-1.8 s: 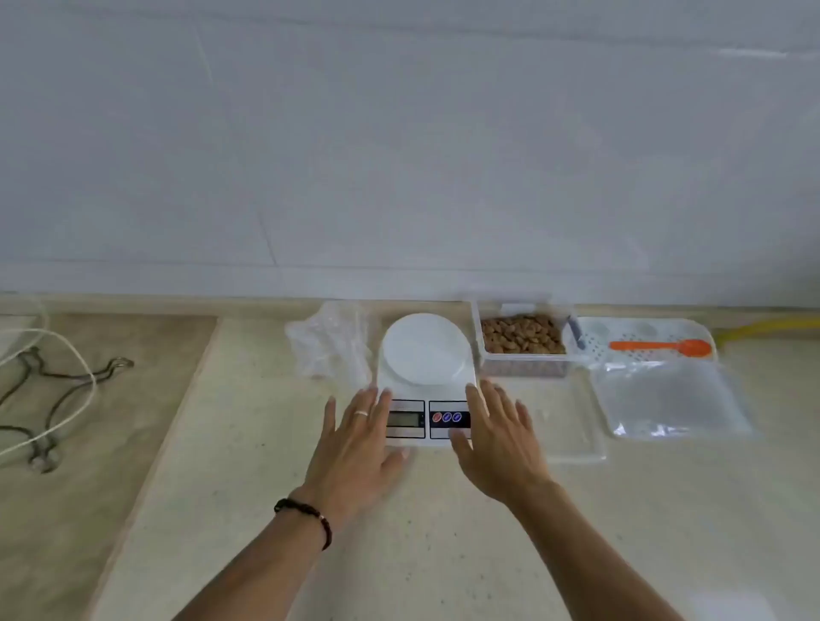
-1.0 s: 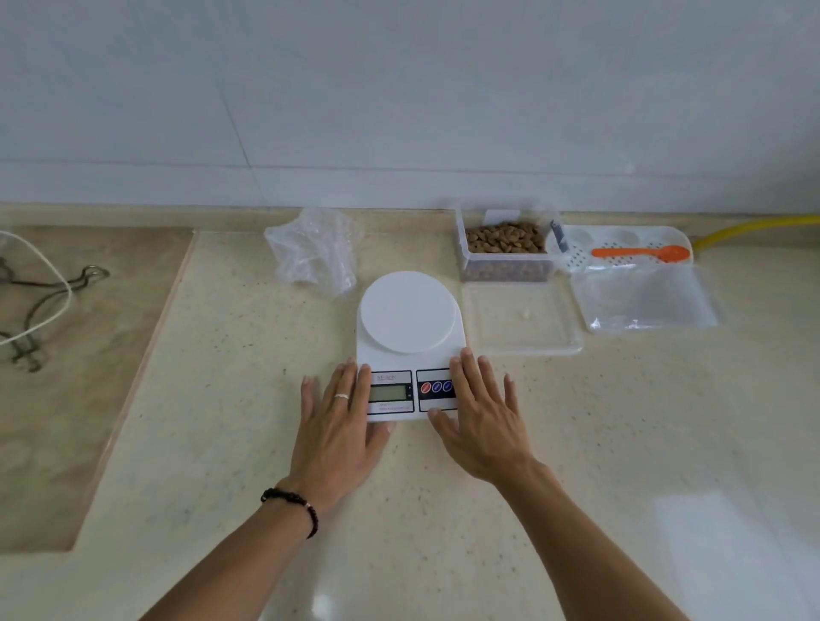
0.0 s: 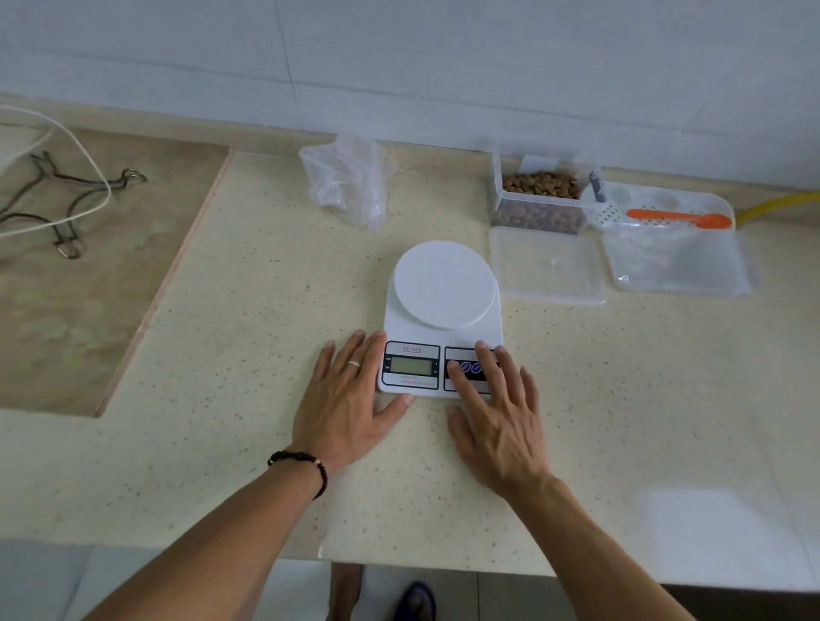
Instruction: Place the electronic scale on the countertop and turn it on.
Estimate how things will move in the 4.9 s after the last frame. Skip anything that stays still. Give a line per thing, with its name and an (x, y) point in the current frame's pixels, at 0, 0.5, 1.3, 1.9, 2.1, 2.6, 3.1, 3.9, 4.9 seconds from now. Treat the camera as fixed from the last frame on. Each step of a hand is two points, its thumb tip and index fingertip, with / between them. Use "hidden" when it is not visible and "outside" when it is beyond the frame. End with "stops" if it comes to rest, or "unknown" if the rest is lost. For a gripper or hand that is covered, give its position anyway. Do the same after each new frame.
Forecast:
clear zip plastic bag: (678, 260) (678, 260) (678, 260) (678, 260) (678, 260) (678, 260) (678, 260) (665, 265) (459, 276)
left hand: (410, 389)/(377, 329) (408, 391)/(378, 330) (405, 393)/(372, 334) (405, 392)/(371, 333) (406, 392)/(371, 332) (405, 393)/(371, 333) (428, 357)/(395, 312) (639, 283)/(632, 246) (397, 276)/(420, 239)
right hand: (457, 409)/(458, 366) (453, 397)/(505, 339) (452, 395)/(500, 340) (466, 405)/(476, 360) (468, 403)/(475, 359) (471, 400)/(476, 360) (530, 362)/(541, 333) (715, 292)/(704, 260) (557, 299)/(538, 263)

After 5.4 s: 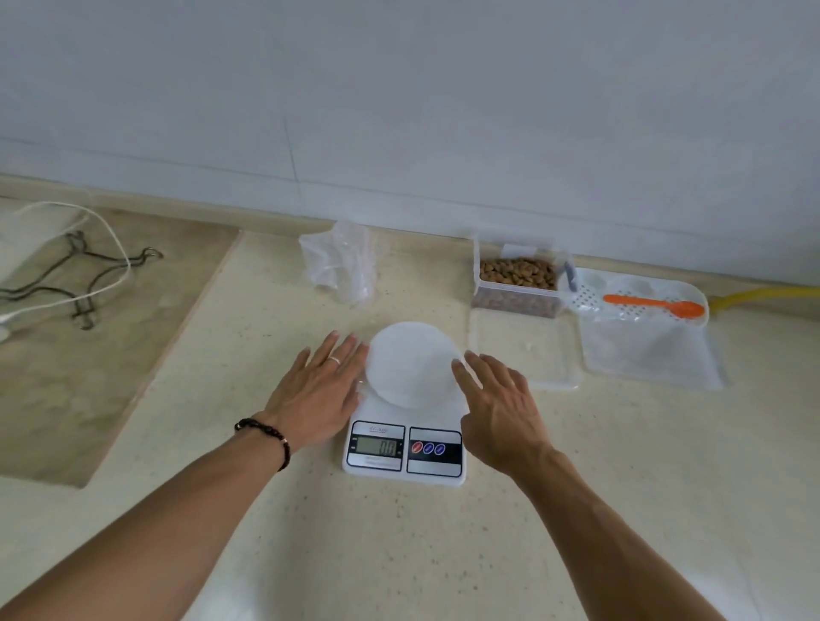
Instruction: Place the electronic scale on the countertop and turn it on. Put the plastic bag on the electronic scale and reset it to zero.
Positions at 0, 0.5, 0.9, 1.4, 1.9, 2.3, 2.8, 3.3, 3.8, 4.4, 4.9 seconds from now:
orange plastic spoon: (656, 303) (656, 303) (656, 303) (656, 303) (656, 303) (656, 303) (656, 303) (645, 296) (659, 260) (562, 306) (509, 356)
clear zip plastic bag: (410, 368) (406, 359) (406, 359) (406, 359) (406, 359) (406, 359) (406, 359) (406, 359) (406, 359) (406, 359) (435, 370)
left hand: (358, 385)/(361, 338) (350, 481)/(330, 424) (359, 491)/(341, 433) (359, 491)/(339, 434) (374, 455)/(357, 409) (509, 377)/(489, 342) (653, 317)/(629, 296) (636, 296)/(632, 286) (611, 281)/(618, 262) (492, 325)/(488, 289) (471, 403)/(459, 311)
right hand: (477, 412)/(460, 358) (451, 491)/(458, 449) (440, 497)/(450, 456) (437, 495)/(449, 453) (470, 459)/(484, 423) (610, 375)/(617, 351) (686, 327)/(683, 308) (679, 318)/(666, 307) (691, 273)/(684, 284) (570, 293)/(556, 301) (486, 371)/(481, 370)

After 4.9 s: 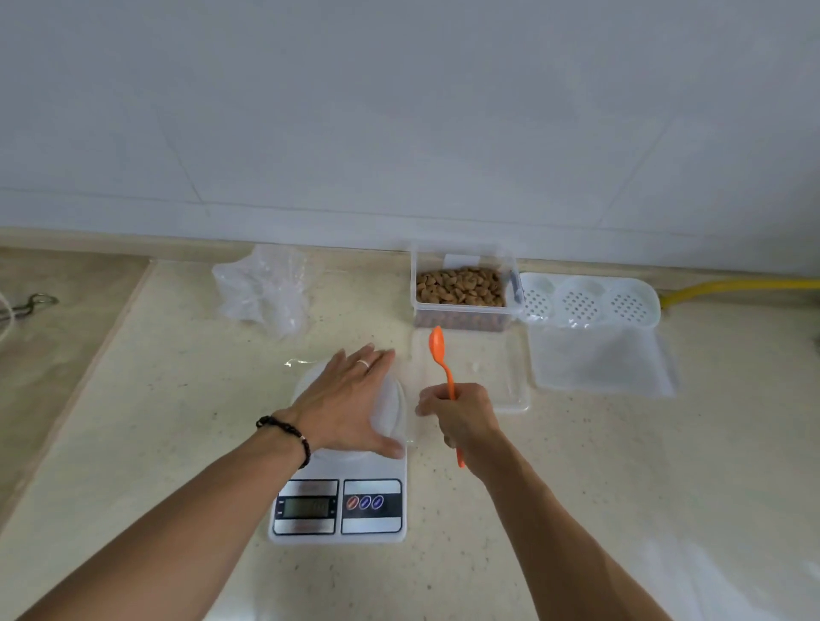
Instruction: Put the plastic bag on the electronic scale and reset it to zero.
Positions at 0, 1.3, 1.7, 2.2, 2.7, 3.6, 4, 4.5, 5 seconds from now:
orange plastic spoon: (450, 388) (436, 325) (444, 322) (490, 291) (483, 298) (465, 284) (500, 266) (479, 294) (505, 279)
clear zip plastic bag: (374, 407) (394, 357) (395, 347) (399, 321) (405, 317) (420, 291) (423, 293) (410, 301) (423, 290)
left hand: (408, 449)/(393, 342) (422, 395)/(399, 289) (417, 368)/(399, 308) (415, 341)/(399, 288) (422, 337)/(402, 292) (445, 300)/(414, 272) (434, 307)/(406, 270) (423, 311)/(395, 268) (433, 306)/(407, 274)
right hand: (426, 407)/(420, 407) (395, 335)/(409, 352) (409, 335)/(422, 351) (496, 293)/(489, 287) (499, 300)/(482, 297) (492, 285)/(467, 287) (523, 272)/(503, 268) (501, 302)/(482, 293) (524, 291)/(514, 281)

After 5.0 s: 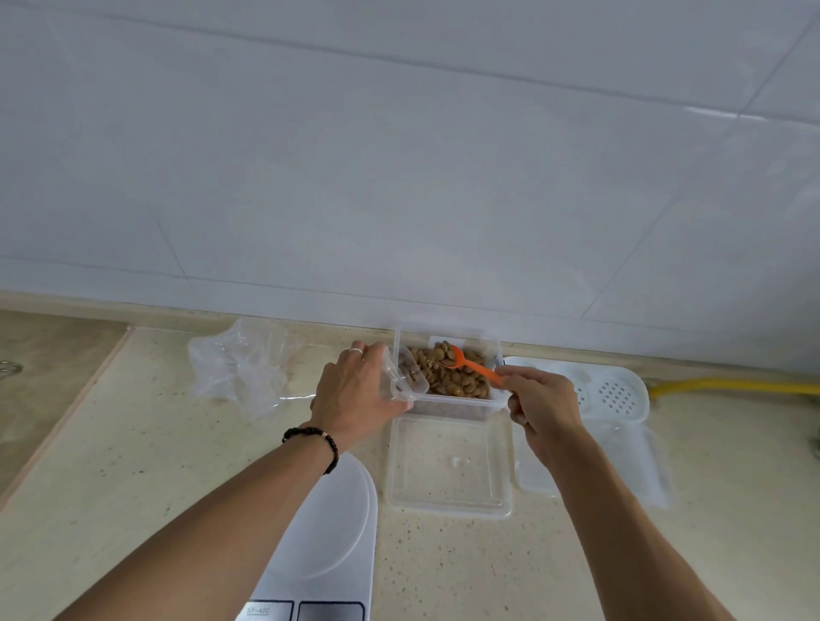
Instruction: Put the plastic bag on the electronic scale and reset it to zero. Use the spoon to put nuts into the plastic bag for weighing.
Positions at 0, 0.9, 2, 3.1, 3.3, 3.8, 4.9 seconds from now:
orange plastic spoon: (487, 374) (487, 372) (446, 372) (466, 381) (478, 374) (462, 378) outside
clear zip plastic bag: (404, 375) (393, 368) (398, 371) (384, 375) (393, 373) (414, 373) (387, 606)
left hand: (412, 398)/(386, 362) (402, 387)/(377, 336) (418, 384)/(391, 358) (396, 393)/(369, 345) (402, 393)/(378, 351) (433, 394)/(403, 370) outside/(384, 539)
right hand: (506, 388)/(496, 377) (504, 375)/(483, 376) (472, 373)/(448, 371) (478, 391)/(469, 383) (492, 387)/(483, 377) (484, 386)/(464, 380) (505, 611)/outside

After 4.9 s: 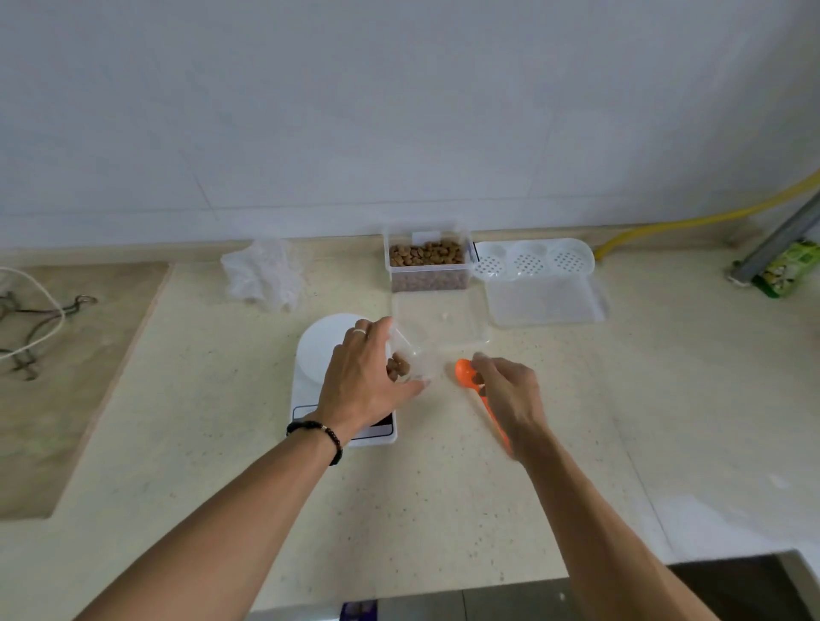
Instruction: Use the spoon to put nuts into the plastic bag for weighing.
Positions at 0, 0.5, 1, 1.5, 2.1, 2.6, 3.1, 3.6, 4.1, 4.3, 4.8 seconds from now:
clear zip plastic bag: (401, 359) (368, 313) (350, 343) (345, 349) (345, 349) (345, 349) (345, 349) (329, 312) (308, 258) (293, 228) (316, 199)
left hand: (429, 378)/(393, 324) (351, 311)/(352, 311) (339, 312)/(345, 312) (305, 332)/(303, 306) (277, 409)/(268, 368) (292, 385)/(287, 341) (368, 331)/(364, 296) (363, 270)/(356, 264) (334, 206)/(338, 221) (329, 172)/(333, 189) (372, 143)/(369, 150)
right hand: (478, 353)/(469, 381) (419, 267)/(406, 277) (403, 329)/(399, 333) (376, 302)/(389, 282) (338, 353)/(348, 310) (359, 342)/(373, 306) (415, 345)/(438, 338) (388, 292)/(386, 287) (391, 224)/(384, 235) (388, 190)/(384, 198) (406, 155)/(408, 168)

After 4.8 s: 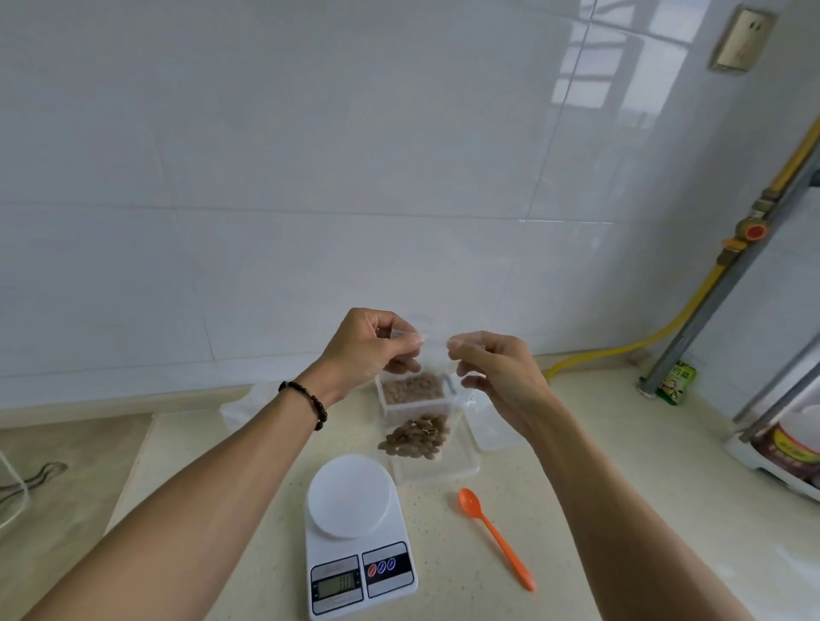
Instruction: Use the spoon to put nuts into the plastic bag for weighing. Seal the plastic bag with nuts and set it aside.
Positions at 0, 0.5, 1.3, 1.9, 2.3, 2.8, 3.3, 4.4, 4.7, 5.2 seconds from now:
clear zip plastic bag: (422, 402) (526, 396) (662, 405) (666, 451) stops
clear zip plastic bag: hidden hidden hidden hidden hidden hidden (531, 417) (416, 439) (354, 487) (351, 492)
left hand: (422, 339)/(419, 344) (496, 343)/(494, 356) (621, 364)/(620, 372) (636, 446)/(623, 417) (651, 461)/(643, 437) (637, 447)/(631, 423) (537, 440)/(520, 403) (366, 440)/(373, 423) (311, 463)/(321, 447) (319, 487)/(309, 460)
right hand: (448, 348)/(448, 355) (523, 350)/(523, 352) (649, 366)/(653, 376) (666, 458)/(669, 445) (674, 462)/(671, 444) (666, 440)/(663, 429) (543, 423)/(554, 414) (447, 452)/(445, 443) (398, 484)/(399, 470) (406, 487)/(414, 475)

